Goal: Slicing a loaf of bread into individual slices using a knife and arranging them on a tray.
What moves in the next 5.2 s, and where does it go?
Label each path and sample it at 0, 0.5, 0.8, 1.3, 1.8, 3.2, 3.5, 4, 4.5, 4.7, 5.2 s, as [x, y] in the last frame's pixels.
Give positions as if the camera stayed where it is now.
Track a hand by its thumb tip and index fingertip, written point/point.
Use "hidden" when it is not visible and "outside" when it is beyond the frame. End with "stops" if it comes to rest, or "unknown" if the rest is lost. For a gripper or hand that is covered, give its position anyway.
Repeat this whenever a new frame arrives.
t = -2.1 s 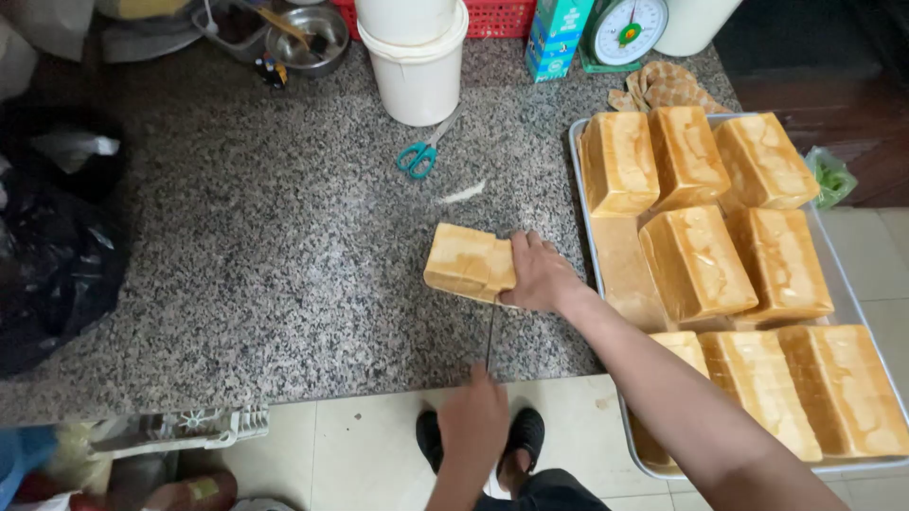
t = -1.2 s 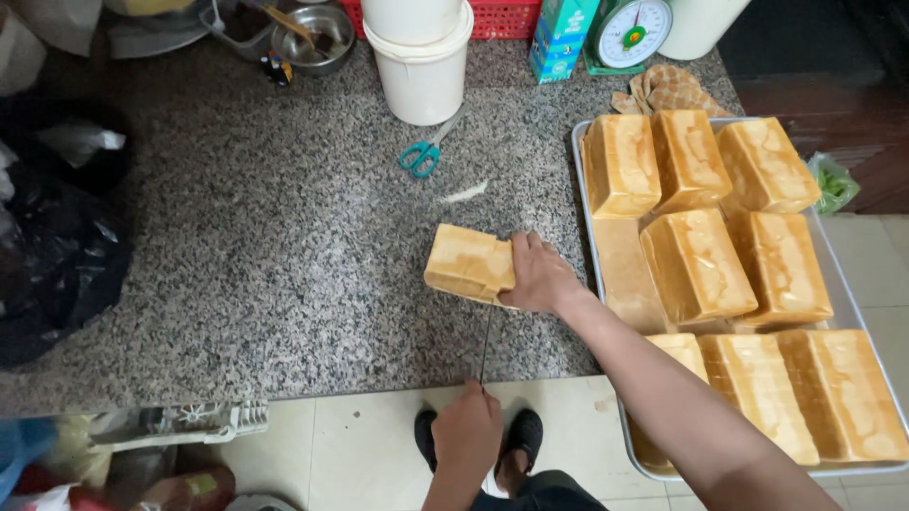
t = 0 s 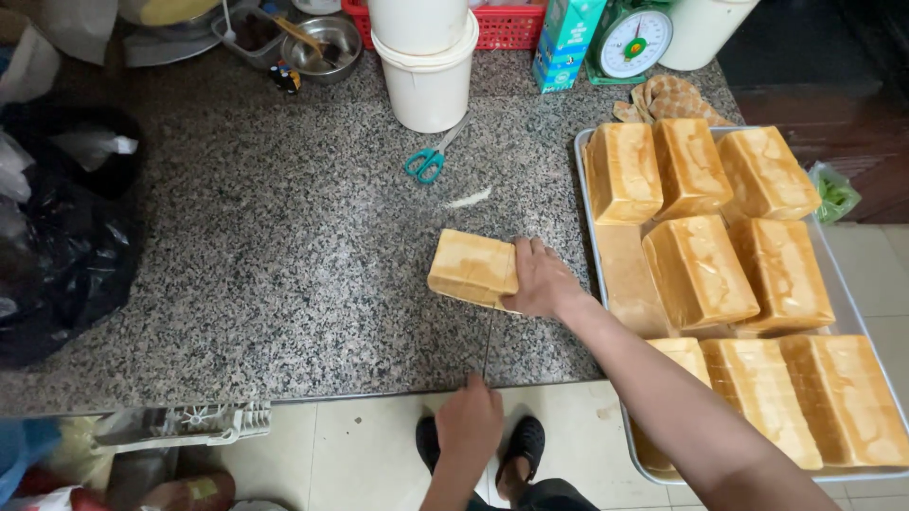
long bread knife with black handle: [489, 338] [518, 293] [517, 295] [514, 307] [511, 312] [499, 352] [502, 327] [497, 348] [500, 336] [500, 331] [496, 345]
left hand: [491, 390]/[481, 394] [517, 356]/[508, 360] [515, 358]/[506, 359] [515, 368]/[502, 365] [514, 364]/[503, 366] [499, 409]/[489, 402] [502, 377]/[493, 368] [498, 403]/[486, 395] [504, 389]/[495, 393] [507, 377]/[495, 381] [498, 395]/[490, 399]

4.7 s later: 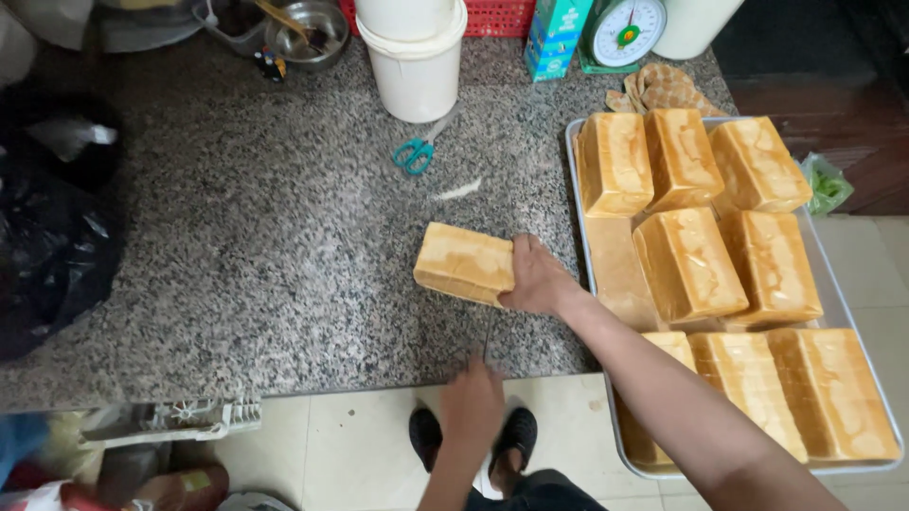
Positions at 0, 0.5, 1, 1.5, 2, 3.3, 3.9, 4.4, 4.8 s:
long bread knife with black handle: [489, 324] [484, 338] [520, 288] [516, 293] [515, 292] [512, 305] [509, 316] [509, 304] [507, 303]
left hand: [496, 370]/[484, 374] [486, 388]/[479, 392] [520, 340]/[511, 346] [519, 349]/[508, 351] [515, 350]/[504, 353] [514, 356]/[507, 365] [514, 370]/[505, 379] [513, 353]/[502, 356] [515, 356]/[493, 345]
right hand: [502, 304]/[511, 253] [500, 305]/[509, 250] [546, 235]/[543, 230] [539, 244]/[530, 233] [530, 242]/[528, 229] [528, 240]/[511, 237] [528, 241]/[520, 232] stops

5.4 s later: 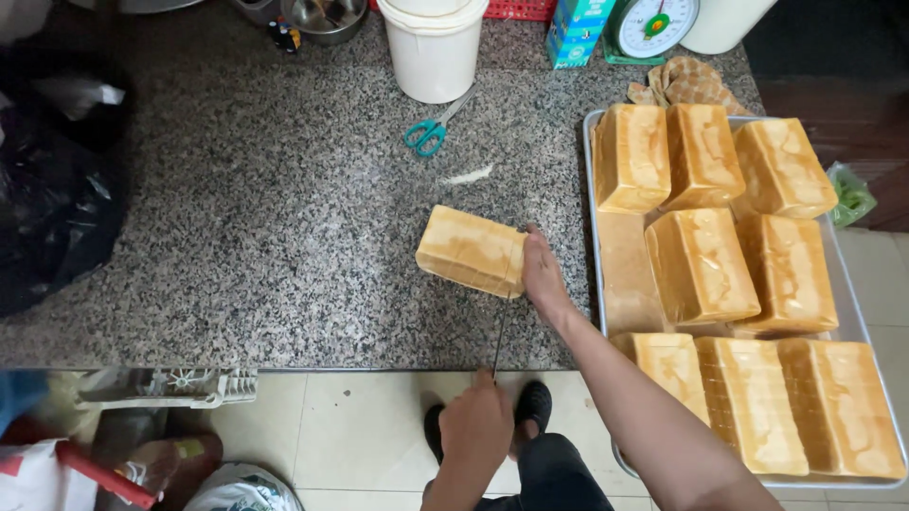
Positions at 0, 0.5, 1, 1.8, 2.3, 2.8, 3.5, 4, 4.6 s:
long bread knife with black handle: [501, 329] [507, 311] [509, 304] [509, 307] [508, 292] [321, 255] [549, 126] stops
pale golden bread loaf: [473, 251] [472, 252] [471, 250] [470, 249] [473, 251] [472, 251] [484, 241] [540, 208] [657, 264]
left hand: [500, 390]/[486, 378] [503, 364]/[495, 368] [507, 346]/[499, 352] [504, 356]/[487, 347] [491, 338]/[485, 342] [327, 301]/[313, 281] [447, 238]/[426, 241] [524, 171]/[498, 182] [679, 219]/[657, 213]
right hand: [532, 234]/[528, 225] [533, 235]/[531, 226] [532, 236]/[526, 227] [531, 234]/[522, 227] [545, 239]/[542, 228] [512, 284]/[526, 254] [537, 236]/[548, 225] [602, 208]/[598, 214] [689, 290]/[688, 300]

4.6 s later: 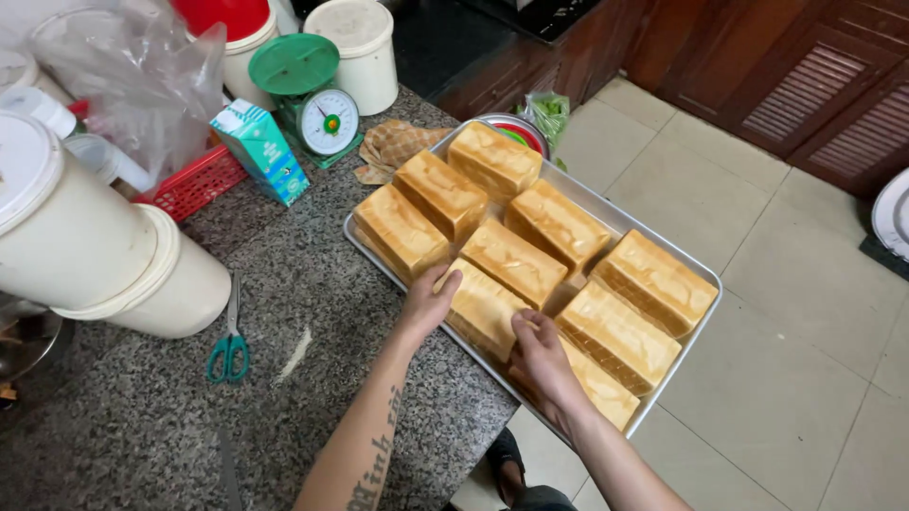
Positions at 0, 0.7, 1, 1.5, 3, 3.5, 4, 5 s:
long bread knife with black handle: [232, 480] [232, 480] [232, 480] [232, 480] outside [300, 498] outside outside
golden brown bread loaf: [513, 263] [513, 263] [516, 262] [534, 243] [495, 388] [484, 386] [456, 411] [375, 413]
golden brown bread loaf: [558, 226] [558, 226] [558, 226] [578, 202] [566, 215] stops
left hand: [464, 273]/[450, 270] [424, 310]/[409, 297] [413, 321]/[400, 313] [411, 332]/[398, 324] [307, 500]/[312, 496] [357, 455]/[359, 448] outside/[263, 500] outside
right hand: [515, 316]/[523, 312] [502, 287]/[499, 238] [508, 275]/[508, 229] [512, 260]/[529, 201] [457, 441]/[481, 342] [449, 439]/[468, 340] [415, 457]/[432, 364] [352, 472]/[326, 397]

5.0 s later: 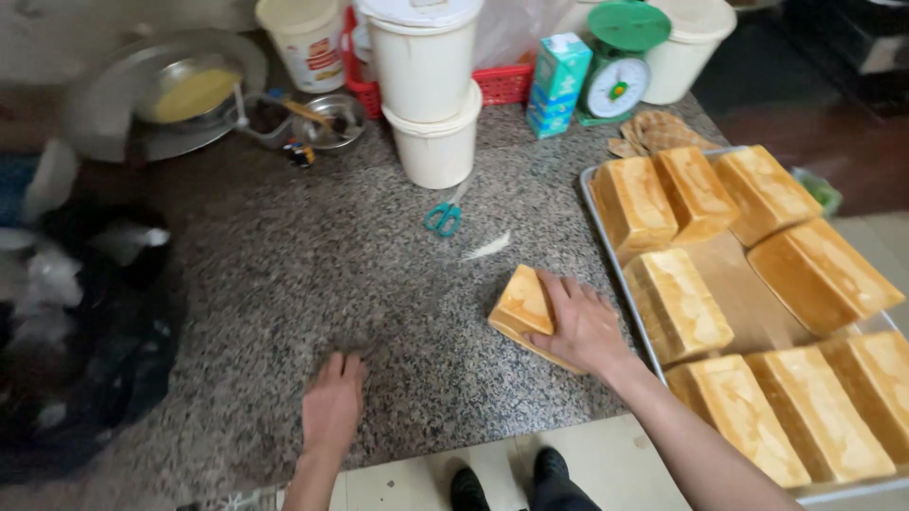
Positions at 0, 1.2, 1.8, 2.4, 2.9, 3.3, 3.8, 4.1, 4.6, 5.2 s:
long bread knife with black handle: [362, 348] [492, 322] [502, 321] [502, 328] [501, 327] [501, 336] [501, 325] [500, 335] [499, 331] [498, 365]
golden brown bread loaf: [545, 318] [532, 298] stops
left hand: [360, 370]/[354, 366] [500, 364]/[479, 356] [506, 366]/[485, 358] [509, 372]/[488, 363] [511, 374]/[488, 362] [511, 388]/[504, 395] [511, 378]/[503, 383] [511, 383]/[506, 392] [510, 373]/[504, 380] [513, 418]/[502, 423]
right hand: [525, 336]/[538, 272] [513, 333]/[529, 268] [491, 333]/[505, 273] stops

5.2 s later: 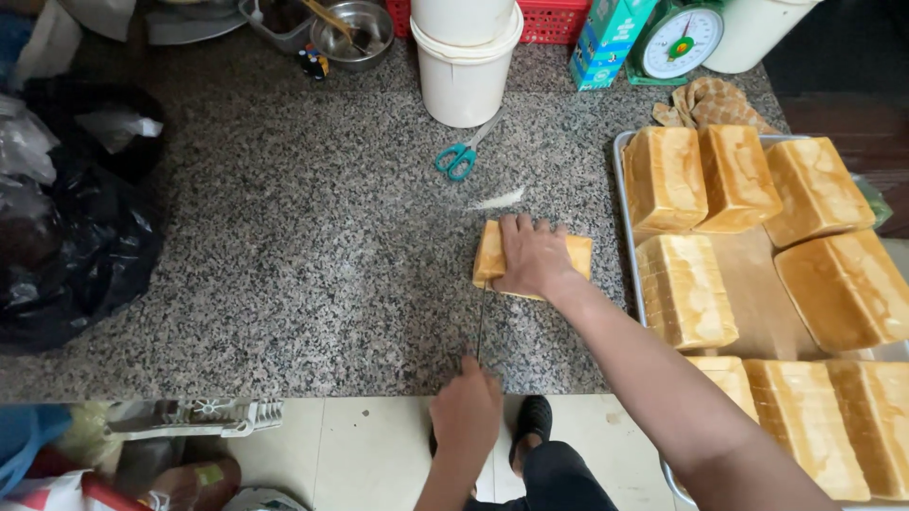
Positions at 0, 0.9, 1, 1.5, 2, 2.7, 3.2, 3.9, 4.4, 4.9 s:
long bread knife with black handle: [480, 321] [480, 304] [482, 291] [478, 310] [509, 277] [505, 282] [500, 294] [501, 291] [495, 310] [490, 329]
left hand: [487, 376]/[475, 378] [495, 353]/[480, 357] [487, 330]/[476, 334] [484, 359]/[473, 360] [509, 334]/[492, 324] [506, 337]/[486, 318] [502, 352]/[485, 328] [504, 337]/[496, 336] [498, 366]/[492, 365] [498, 379]/[486, 384]
right hand: [488, 287]/[506, 232] [487, 286]/[505, 228] [488, 284]/[507, 231] [487, 285]/[506, 232] [495, 294]/[520, 220] [495, 291]/[517, 228] stops

